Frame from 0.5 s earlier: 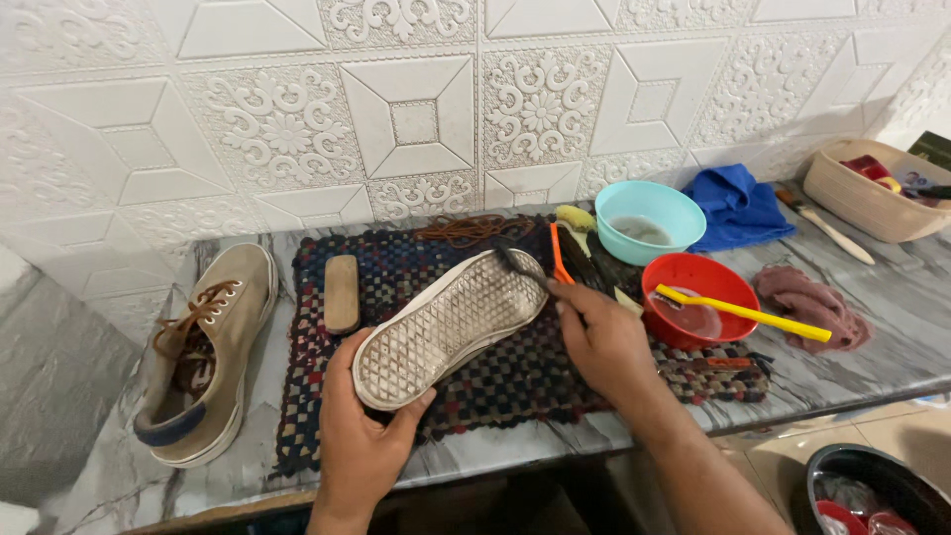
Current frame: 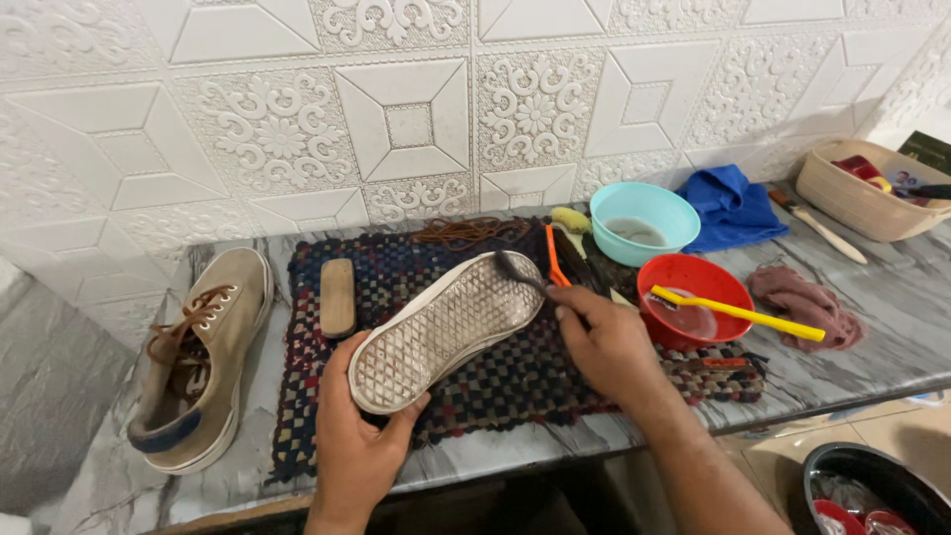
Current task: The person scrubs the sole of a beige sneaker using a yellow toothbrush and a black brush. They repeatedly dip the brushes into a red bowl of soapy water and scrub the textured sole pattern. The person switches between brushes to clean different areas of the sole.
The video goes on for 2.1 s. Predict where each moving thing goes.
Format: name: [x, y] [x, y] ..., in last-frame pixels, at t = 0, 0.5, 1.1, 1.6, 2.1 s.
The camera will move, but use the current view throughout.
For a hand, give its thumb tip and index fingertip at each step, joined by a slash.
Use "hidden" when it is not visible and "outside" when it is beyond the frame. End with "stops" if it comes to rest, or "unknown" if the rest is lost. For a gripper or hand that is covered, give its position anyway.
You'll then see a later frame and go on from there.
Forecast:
small black brush: [528, 278] [558, 278] [556, 304] [565, 309] [550, 292]
right hand: [564, 312]/[550, 291] [588, 306]/[579, 287] [588, 338]/[575, 319] [594, 344]/[581, 325] [579, 326]/[569, 305]

